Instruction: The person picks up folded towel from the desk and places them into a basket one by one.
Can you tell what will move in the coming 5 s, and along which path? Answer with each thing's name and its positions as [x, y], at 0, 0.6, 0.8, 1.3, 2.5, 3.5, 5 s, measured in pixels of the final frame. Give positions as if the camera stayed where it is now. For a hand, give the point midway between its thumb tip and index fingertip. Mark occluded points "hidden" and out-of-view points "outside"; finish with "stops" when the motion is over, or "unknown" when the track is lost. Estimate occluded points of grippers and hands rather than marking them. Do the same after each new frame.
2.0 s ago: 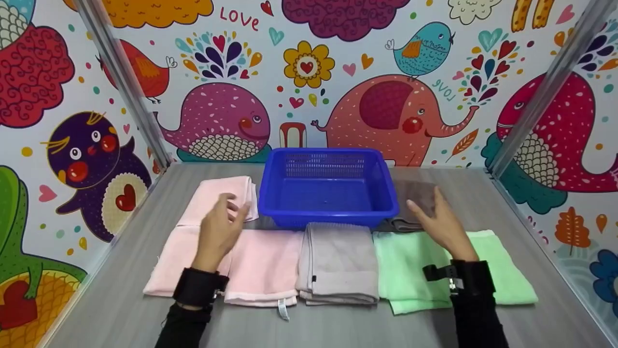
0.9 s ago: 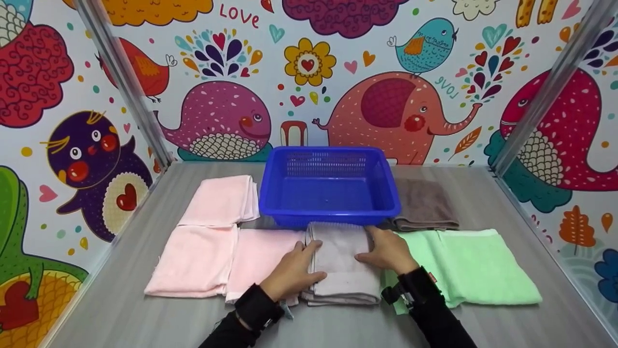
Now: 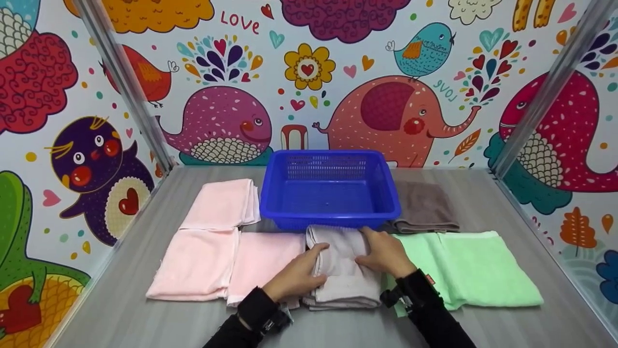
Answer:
light gray folded towel: [342, 267] [344, 266] [346, 259] [339, 198] [313, 174] [302, 190] [301, 192]
left hand: [327, 265] [328, 263] [329, 256] [324, 208] [302, 181] [287, 200] [258, 244]
right hand: [357, 249] [359, 248] [361, 239] [359, 181] [333, 167] [317, 209] [383, 192]

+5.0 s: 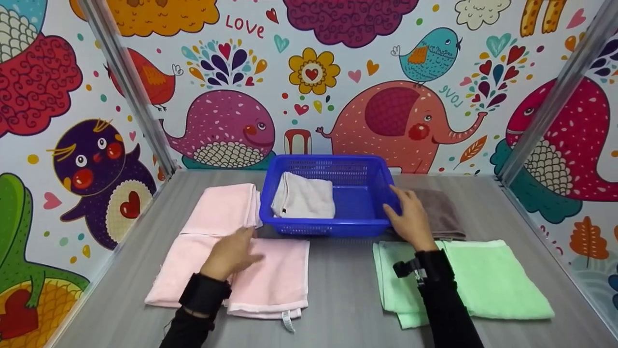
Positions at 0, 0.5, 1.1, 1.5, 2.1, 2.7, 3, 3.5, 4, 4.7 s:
pink folded towel with tag: [270, 276] [279, 279] [316, 281] [316, 280] [317, 281] [318, 280] [317, 280] [317, 280] [317, 280] [318, 269]
left hand: [260, 250] [271, 263] [304, 266] [300, 266] [302, 269] [304, 270] [305, 269] [304, 269] [305, 269] [306, 261]
right hand: [388, 199] [390, 202] [390, 202] [390, 202] [362, 228] [336, 271] [334, 273] [328, 274] [328, 274] [336, 260]

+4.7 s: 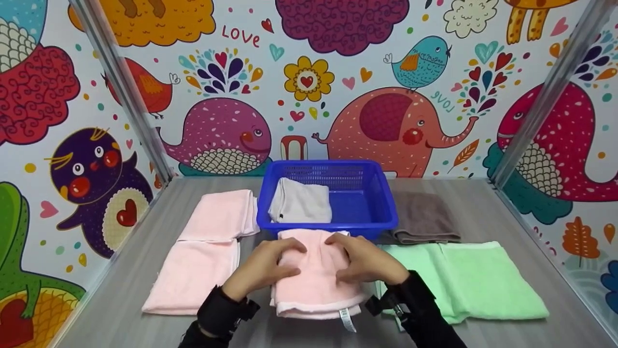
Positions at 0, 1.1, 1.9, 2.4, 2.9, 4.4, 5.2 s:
pink folded towel with tag: [316, 273] [315, 208] [309, 189] [305, 202] stops
pink folded towel: [193, 276] [193, 276] [193, 276] [193, 276] [193, 276] [199, 276] [267, 291]
left hand: [303, 266] [291, 212] [288, 198] [288, 210] [288, 211] [188, 257] [254, 276]
right hand: [334, 264] [332, 203] [328, 195] [325, 209] [326, 214] [381, 199] [380, 198]

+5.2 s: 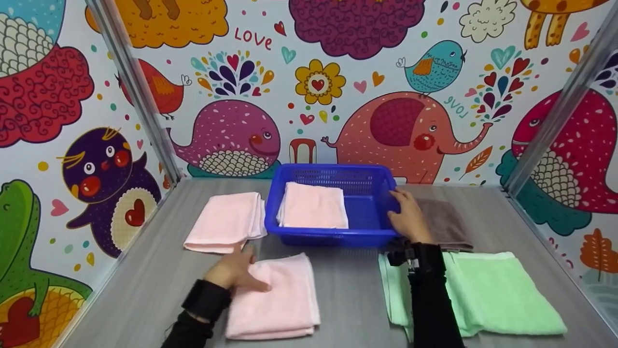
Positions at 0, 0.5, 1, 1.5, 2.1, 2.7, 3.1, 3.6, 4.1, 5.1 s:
pink folded towel: [274, 297] [311, 299] [312, 300] [312, 300] [311, 300] [312, 300] [314, 301] [315, 300] [314, 289] [320, 220]
left hand: [260, 280] [299, 277] [298, 280] [298, 279] [289, 280] [291, 282] [291, 286] [289, 282] [287, 269] [291, 210]
right hand: [390, 204] [391, 205] [394, 202] [337, 240] [334, 275] [335, 280] [334, 285] [336, 282] [341, 269] [350, 201]

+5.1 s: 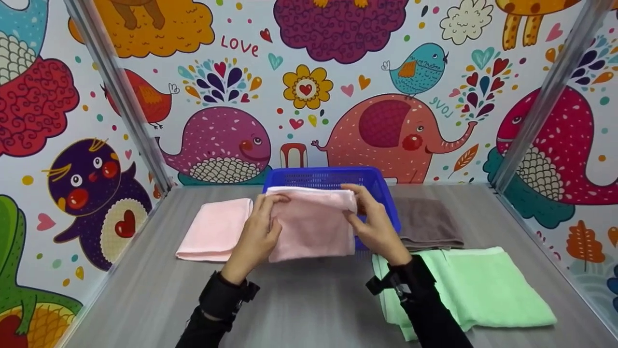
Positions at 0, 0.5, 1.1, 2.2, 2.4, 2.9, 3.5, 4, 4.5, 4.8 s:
pink folded towel: [312, 223] [308, 201] [307, 200] [304, 208] stops
left hand: [282, 214] [279, 195] [281, 201] [283, 219] [284, 222] [285, 222] [284, 222] [269, 206] [209, 234] [208, 242]
right hand: [341, 203] [344, 183] [332, 185] [328, 203] [329, 211] [329, 212] [327, 213] [346, 202] [381, 208] [381, 208]

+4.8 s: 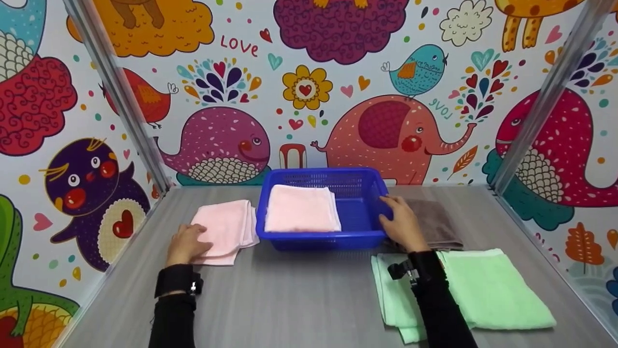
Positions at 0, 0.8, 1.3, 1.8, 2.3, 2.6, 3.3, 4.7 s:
pink folded towel: [222, 231] [217, 260] [215, 280] [245, 292] [297, 289] [307, 289] stops
left hand: [207, 242] [200, 274] [197, 293] [226, 301] [281, 300] [291, 299] [287, 296] [293, 298]
right hand: [380, 209] [381, 210] [381, 210] [381, 209] [381, 209] [382, 209] [342, 267] [317, 289]

